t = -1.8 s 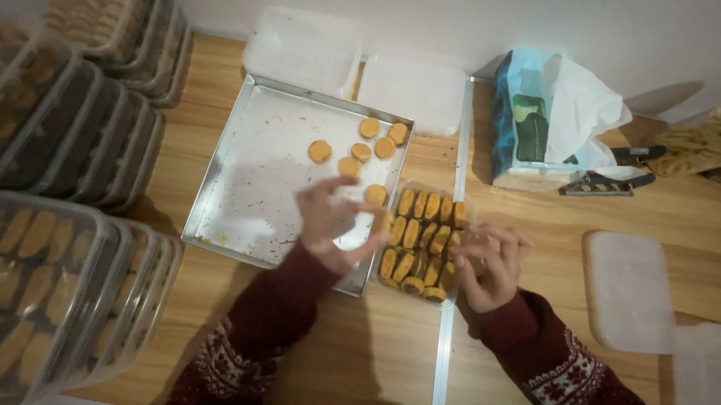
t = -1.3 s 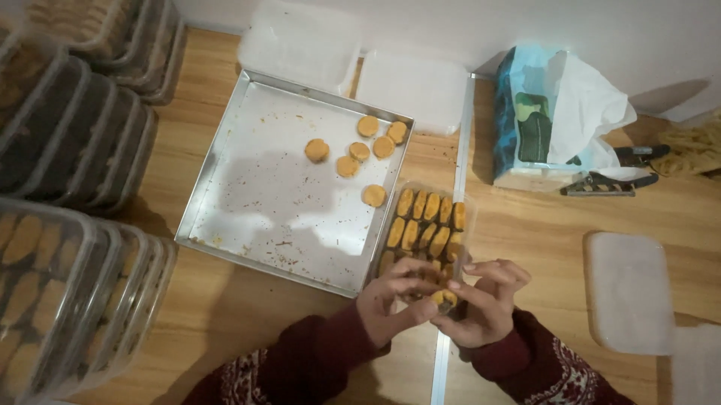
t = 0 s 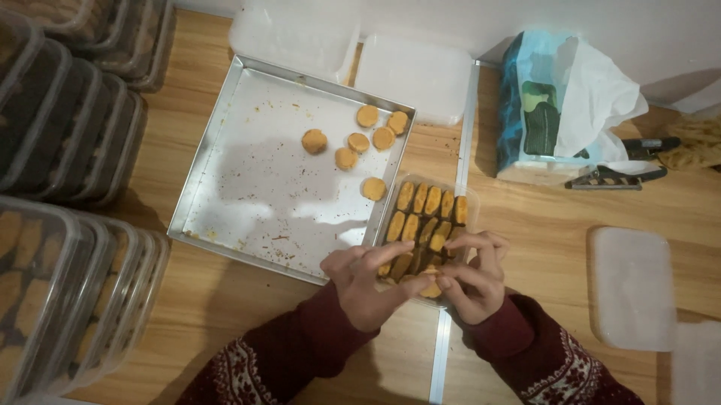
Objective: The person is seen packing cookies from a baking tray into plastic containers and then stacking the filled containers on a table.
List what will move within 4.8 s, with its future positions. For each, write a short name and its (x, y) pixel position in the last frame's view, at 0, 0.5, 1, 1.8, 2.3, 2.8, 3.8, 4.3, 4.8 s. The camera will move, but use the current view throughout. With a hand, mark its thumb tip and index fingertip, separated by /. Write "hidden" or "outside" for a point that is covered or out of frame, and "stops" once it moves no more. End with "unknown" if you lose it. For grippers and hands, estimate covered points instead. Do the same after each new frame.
round golden cookie with dark filling: (430, 283) (392, 270) stops
round golden cookie with dark filling: (314, 141) (314, 141) (314, 141) (314, 141) (314, 141) (315, 142) (448, 247) (457, 250) (457, 247)
left hand: (433, 269)/(420, 260) (396, 269)/(383, 257) (397, 265)/(377, 256) (397, 271)/(379, 259) (373, 240)/(353, 230) (314, 147)/(301, 139) (444, 268)/(437, 240) (448, 266)/(442, 244) (452, 258)/(450, 243)
right hand: (441, 276)/(436, 274) (455, 273)/(430, 275) (444, 268)/(426, 269) (430, 279)/(416, 273) (438, 281)/(425, 257) (448, 263)/(454, 235) (445, 261)/(463, 230) (461, 255)/(468, 246) (462, 263)/(464, 236)

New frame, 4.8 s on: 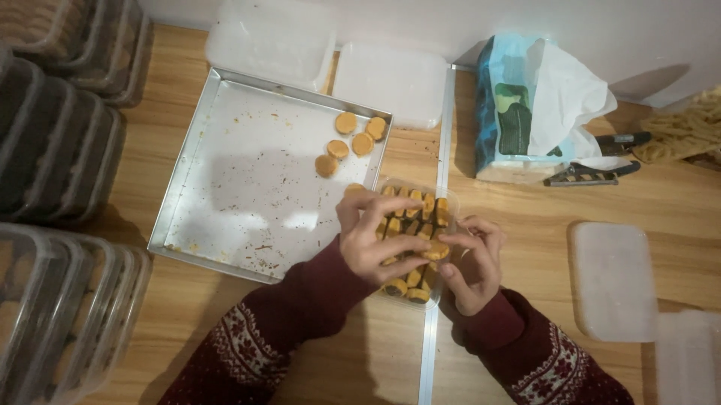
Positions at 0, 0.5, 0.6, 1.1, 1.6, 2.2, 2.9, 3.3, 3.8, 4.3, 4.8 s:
round golden cookie with dark filling: (435, 249) (439, 256) (440, 257) (434, 250) (427, 267) (423, 274) stops
round golden cookie with dark filling: (354, 191) (354, 191) (354, 191) (354, 191) (354, 191) (354, 191) (354, 191) (354, 191) (357, 195) (354, 192) (432, 249)
left hand: (431, 260)/(428, 245) (431, 257)/(436, 250) (431, 262)/(436, 256) (432, 253)/(419, 238) (431, 270)/(414, 258) (418, 235)/(401, 238) (385, 206)/(388, 224) (346, 173)/(348, 186) (353, 189)/(351, 186) (356, 199)/(352, 185) (430, 268)/(423, 247)
right hand: (441, 264)/(442, 238) (438, 271)/(436, 238) (440, 269)/(436, 239) (437, 260)/(436, 241) (434, 263)/(435, 264) (426, 270)/(430, 263) (424, 272)/(422, 272) (424, 273)/(424, 273) (434, 269)/(430, 256) (453, 253)/(445, 234) (432, 262)/(457, 225)

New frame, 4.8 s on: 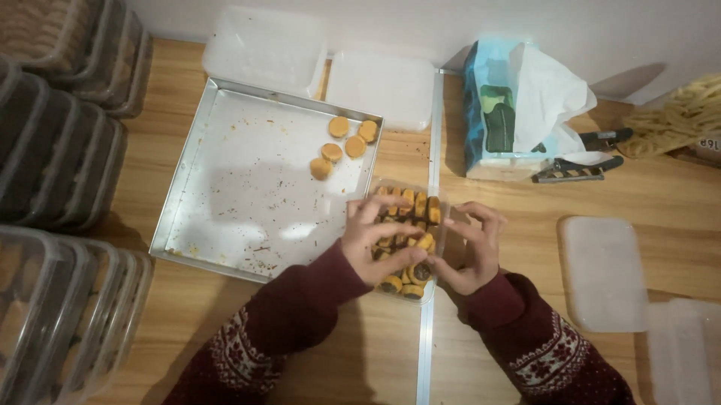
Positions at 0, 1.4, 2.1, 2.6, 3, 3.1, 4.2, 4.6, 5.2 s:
round golden cookie with dark filling: (320, 168) (320, 168) (320, 168) (320, 168) (320, 168) (320, 167) (318, 165) (399, 222) (424, 242)
left hand: (421, 262)/(414, 242) (415, 244)/(407, 243) (402, 227)/(401, 225) (399, 220)/(396, 218) (325, 166)/(323, 165) (320, 163)/(319, 162) (327, 166)/(309, 159) (408, 225)/(397, 203) (421, 257)/(426, 235)
right hand: (424, 257)/(446, 220) (417, 259)/(430, 231) (411, 252)/(425, 234) (419, 245)/(426, 235) (420, 246)/(424, 236) (418, 246)/(424, 234) (424, 240)/(430, 219) (436, 235)/(430, 229) (435, 247)/(432, 240)

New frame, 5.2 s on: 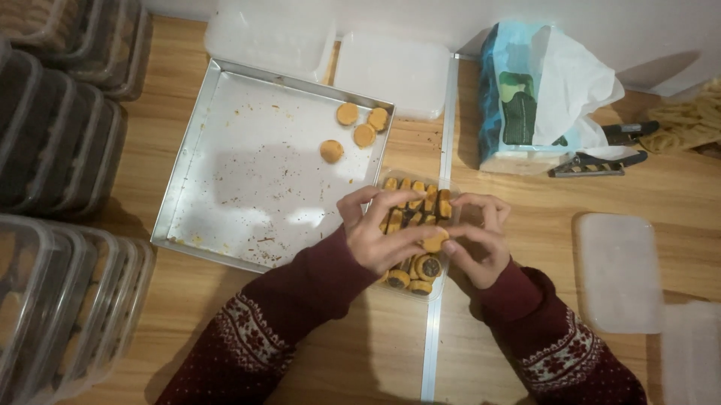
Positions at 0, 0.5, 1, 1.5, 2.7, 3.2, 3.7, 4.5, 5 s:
round golden cookie with dark filling: (434, 239) (438, 246) (426, 235) (429, 239) (400, 189) (398, 185) stops
round golden cookie with dark filling: (331, 151) (331, 151) (331, 151) (331, 151) (331, 151) hidden hidden (331, 154) (370, 176)
left hand: (430, 255)/(437, 233) (436, 258)/(432, 240) (420, 236)/(407, 228) (428, 259)/(429, 228) (406, 206)/(396, 176) (402, 193)/(390, 178) (392, 166)/(379, 146) (331, 163)/(319, 149) (364, 172)/(350, 165)
right hand: (444, 243)/(440, 236) (451, 245)/(443, 247) (426, 247)/(437, 221) (431, 252)/(439, 223) (461, 249)/(441, 214) (463, 250)/(441, 219) (466, 245)/(447, 214) (464, 240)/(449, 212) (449, 246)/(445, 216)

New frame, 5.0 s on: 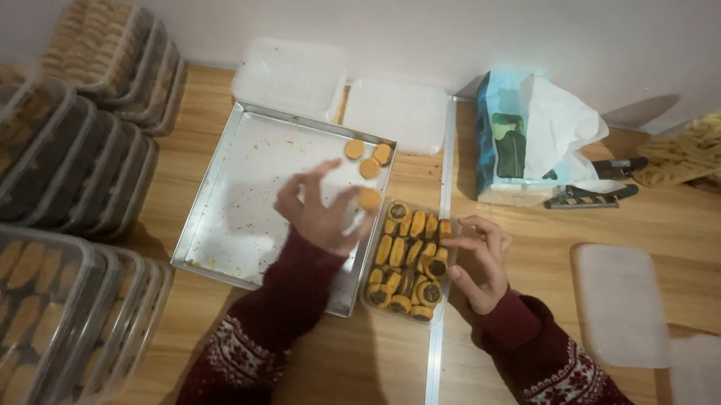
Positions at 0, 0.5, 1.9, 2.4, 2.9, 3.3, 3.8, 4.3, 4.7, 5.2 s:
round golden cookie with dark filling: (368, 199) (429, 265) (430, 269) (430, 271) (403, 231) (397, 228) (394, 229) (392, 229) (394, 231) (421, 222)
left hand: (368, 198)/(355, 192) (428, 279)/(428, 252) (429, 284)/(429, 255) (429, 282)/(428, 259) (405, 241)/(395, 225) (398, 241)/(388, 224) (397, 244)/(385, 226) (397, 242)/(386, 230) (401, 245)/(385, 230) (418, 233)/(413, 214)
right hand: (447, 268)/(444, 240) (433, 275)/(433, 261) (433, 280)/(434, 268) (434, 280)/(437, 271) (453, 265)/(434, 254) (452, 265)/(431, 254) (453, 264)/(431, 253) (452, 264)/(431, 253) (453, 264)/(432, 251) (457, 260)/(437, 244)

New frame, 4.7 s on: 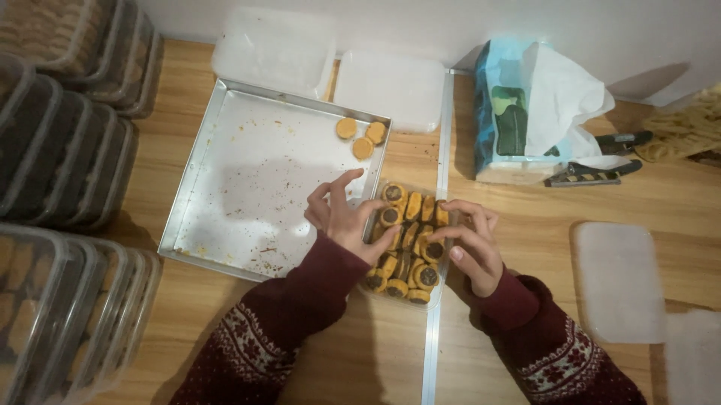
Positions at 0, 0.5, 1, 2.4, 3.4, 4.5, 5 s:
round golden cookie with dark filling: (390, 216) (418, 206) stops
round golden cookie with dark filling: (362, 147) (362, 147) (362, 147) (409, 213) (440, 246) (441, 251) (423, 237)
left hand: (397, 230)/(380, 215) (415, 217)/(410, 197) (418, 214)/(409, 198) (420, 230)/(409, 203) (432, 248)/(428, 238) (432, 260)/(426, 243) (421, 239)/(405, 239)
right hand: (452, 248)/(429, 235) (456, 245)/(435, 228) (457, 247)/(437, 230) (432, 250)/(446, 219) (427, 261)/(445, 234) (429, 274)/(449, 240) (430, 271)/(446, 224)

